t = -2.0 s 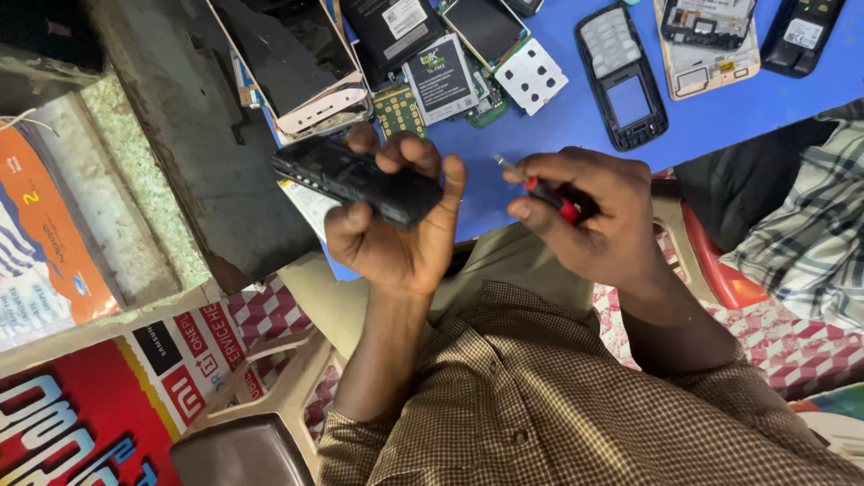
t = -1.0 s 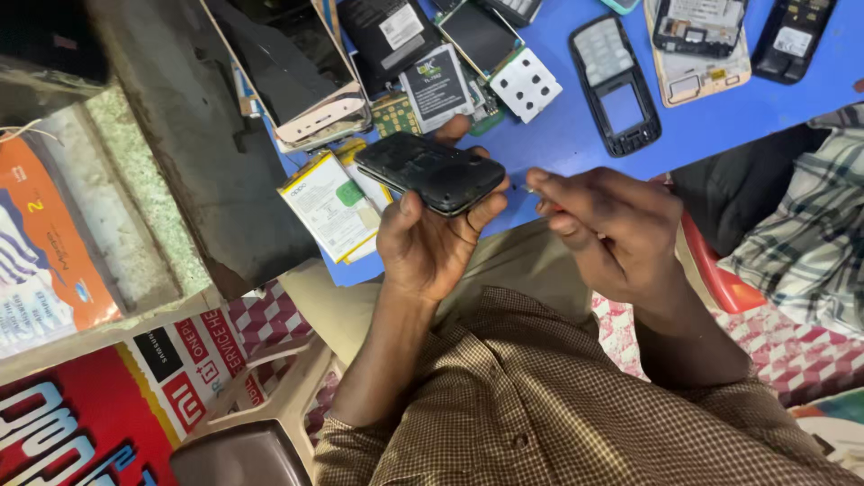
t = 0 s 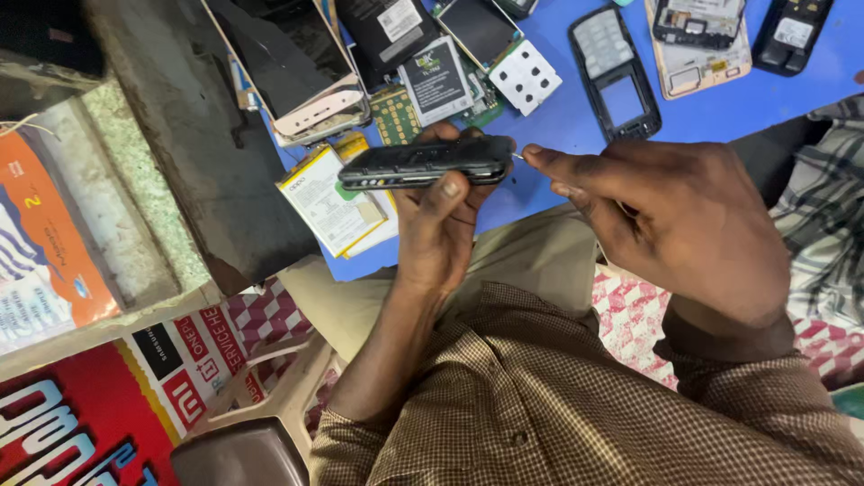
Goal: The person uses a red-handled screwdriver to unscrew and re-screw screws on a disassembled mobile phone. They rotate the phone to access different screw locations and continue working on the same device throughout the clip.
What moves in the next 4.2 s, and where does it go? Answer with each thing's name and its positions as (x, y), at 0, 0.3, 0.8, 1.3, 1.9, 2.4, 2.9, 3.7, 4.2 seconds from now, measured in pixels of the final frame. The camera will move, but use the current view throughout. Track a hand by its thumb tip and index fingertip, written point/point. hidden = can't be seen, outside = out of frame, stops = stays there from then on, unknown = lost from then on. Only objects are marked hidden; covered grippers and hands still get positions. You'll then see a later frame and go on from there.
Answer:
black phone with open back: (427, 163) (425, 169) (419, 171) (422, 173) (436, 199) (461, 211) (509, 234) (485, 200) (501, 222)
red and black screwdriver: (578, 184) (560, 188) (583, 200) (620, 191) (550, 199) (545, 202) (556, 186) (575, 176) (575, 214)
left hand: (458, 179)/(453, 130) (457, 189)/(450, 131) (438, 193)/(450, 138) (476, 189)/(446, 147) (513, 221)/(456, 177) (532, 227)/(473, 170) (520, 247)/(505, 206) (504, 224)/(474, 175) (504, 232)/(494, 197)
right hand: (571, 188)/(539, 163) (552, 183)/(522, 150) (553, 198)/(527, 159) (589, 191)/(582, 155) (519, 206)/(518, 168) (532, 189)/(538, 170) (521, 172)/(521, 149) (524, 205)/(543, 152) (525, 224)/(536, 181)

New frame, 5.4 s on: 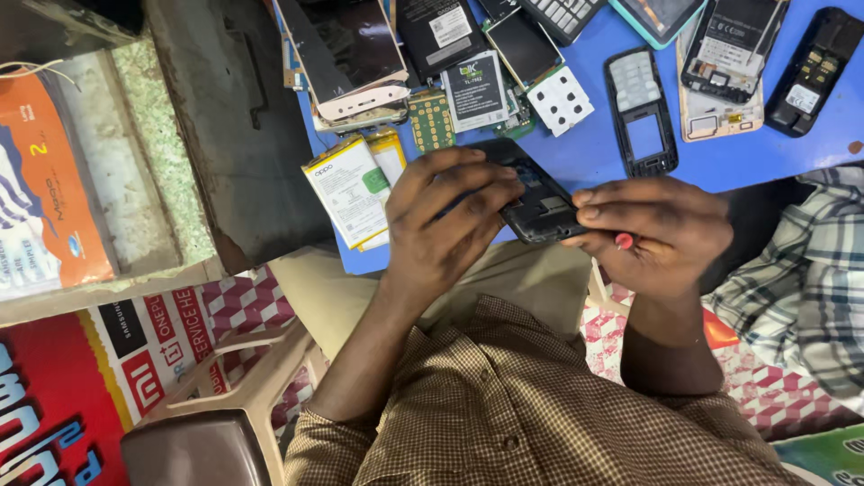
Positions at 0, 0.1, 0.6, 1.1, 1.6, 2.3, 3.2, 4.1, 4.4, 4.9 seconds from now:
black phone with open back: (527, 190) (526, 191) (520, 203) (518, 185) (511, 200) (504, 205) (492, 203) (453, 159) (452, 161) (462, 166)
red and black screwdriver: (624, 242) (624, 231) (593, 212) (582, 207) (598, 192) (616, 214) (626, 207) (537, 235) (525, 233) (545, 224)
left hand: (503, 212)/(512, 182) (505, 208)/(510, 183) (495, 217)/(505, 197) (531, 252)/(510, 213) (497, 247)/(481, 216) (514, 232)/(486, 200) (466, 223)/(443, 197) (378, 139)/(447, 73) (386, 133)/(448, 72) (418, 146)/(427, 86)
right hand: (570, 235)/(594, 210) (570, 227)/(589, 201) (554, 209)/(561, 187) (551, 193)/(548, 177) (547, 207)/(561, 166) (566, 210)/(576, 179) (556, 219)/(566, 175) (512, 214)/(512, 204) (507, 217)/(504, 199) (506, 228)/(505, 193)

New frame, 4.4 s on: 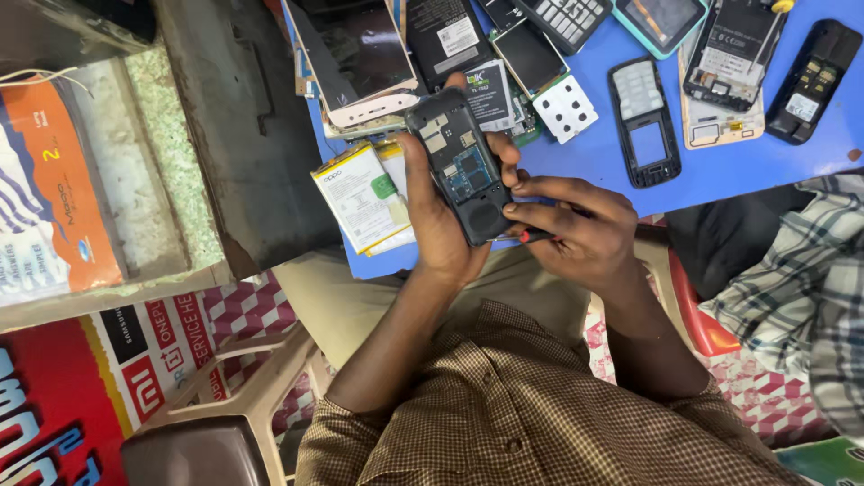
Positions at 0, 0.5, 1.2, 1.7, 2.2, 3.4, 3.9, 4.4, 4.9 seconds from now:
black phone with open back: (459, 166) (469, 171) (471, 173) (478, 172) (483, 173) (471, 183) (488, 199) stops
red and black screwdriver: (531, 236) (550, 227) (553, 225) (571, 216) (569, 204) (564, 222) (569, 218) (577, 213) (591, 197)
left hand: (395, 139)/(456, 79) (427, 151)/(435, 93) (433, 168)/(449, 97) (442, 166)/(455, 92) (472, 172)/(464, 92) (409, 167)/(475, 108) (432, 172)/(516, 121) (444, 188)/(521, 131) (454, 193)/(511, 128)
right hand: (513, 221)/(510, 203) (511, 232)/(511, 197) (531, 228)/(511, 209) (539, 224)/(515, 208) (584, 244)/(531, 191) (545, 226)/(539, 192) (549, 220)/(538, 202) (564, 211)/(551, 192) (596, 215)/(551, 188)

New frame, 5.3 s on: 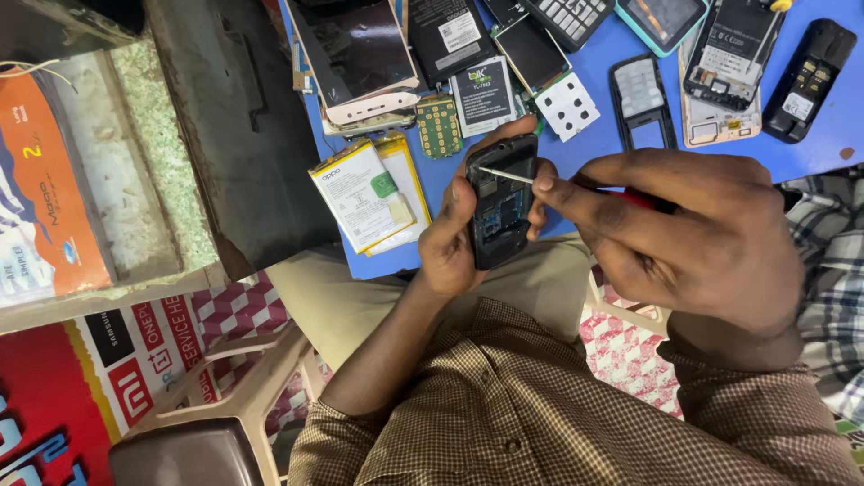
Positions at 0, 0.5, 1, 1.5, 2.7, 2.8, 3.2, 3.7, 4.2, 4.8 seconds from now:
red and black screwdriver: (614, 194) (620, 191) (711, 168) (655, 152) (603, 170) (601, 168) (587, 170) (582, 160) (587, 166) (580, 157)
left hand: (448, 183)/(525, 129) (464, 176)/(533, 129) (530, 228)/(516, 177) (525, 248)/(520, 180) (534, 244)/(528, 187) (534, 243)/(528, 186) (533, 243)/(527, 186) stops
right hand: (591, 218)/(564, 195) (580, 200)/(562, 178) (701, 176)/(722, 143) (661, 151)/(745, 89) (591, 174)/(650, 118) (582, 174)/(644, 122) (567, 180)/(633, 138) (569, 175)/(615, 124) (574, 181)/(608, 138) (555, 189)/(603, 156)

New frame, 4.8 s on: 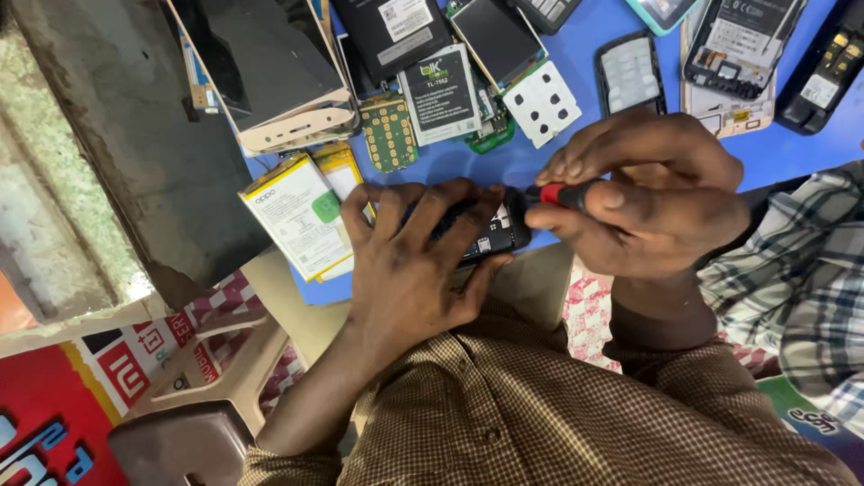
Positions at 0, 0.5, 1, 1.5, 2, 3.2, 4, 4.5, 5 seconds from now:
red and black screwdriver: (555, 194) (561, 199) (562, 191) (556, 193) (567, 185) (564, 200) (557, 205) (549, 189) (568, 171)
right hand: (526, 228)/(583, 201) (588, 233)/(610, 203) (544, 223)/(605, 181) (545, 233)/(598, 195) (546, 222)/(605, 183) (587, 219)/(613, 191) (565, 196)/(593, 186) (546, 214)/(595, 177) (562, 206)/(621, 155)

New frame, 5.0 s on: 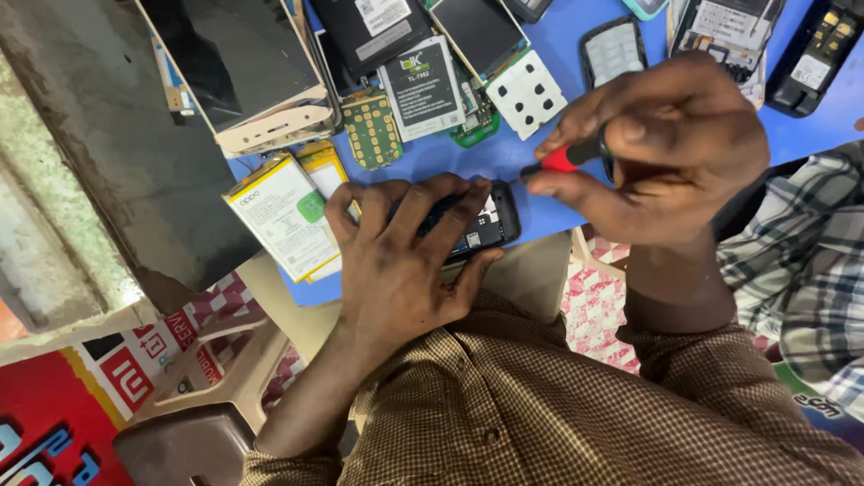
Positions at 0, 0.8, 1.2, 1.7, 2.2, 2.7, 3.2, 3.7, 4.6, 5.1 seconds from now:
black phone with open back: (464, 221) (464, 225) (462, 227) (461, 227) (461, 230) (463, 228) (464, 227) (462, 227) (472, 239) (469, 233)
red and black screwdriver: (559, 159) (544, 196) (529, 201) (526, 201) (528, 211) (537, 197) (547, 177) (552, 180) (560, 183) (539, 178)
right hand: (554, 196)/(612, 141) (536, 235)/(577, 188) (532, 215)/(559, 199) (542, 210)/(567, 197) (546, 223)/(562, 216) (531, 225)/(575, 187) (519, 196)/(582, 152) (533, 193)/(597, 156) (511, 213)/(600, 164) (528, 206)/(555, 182)

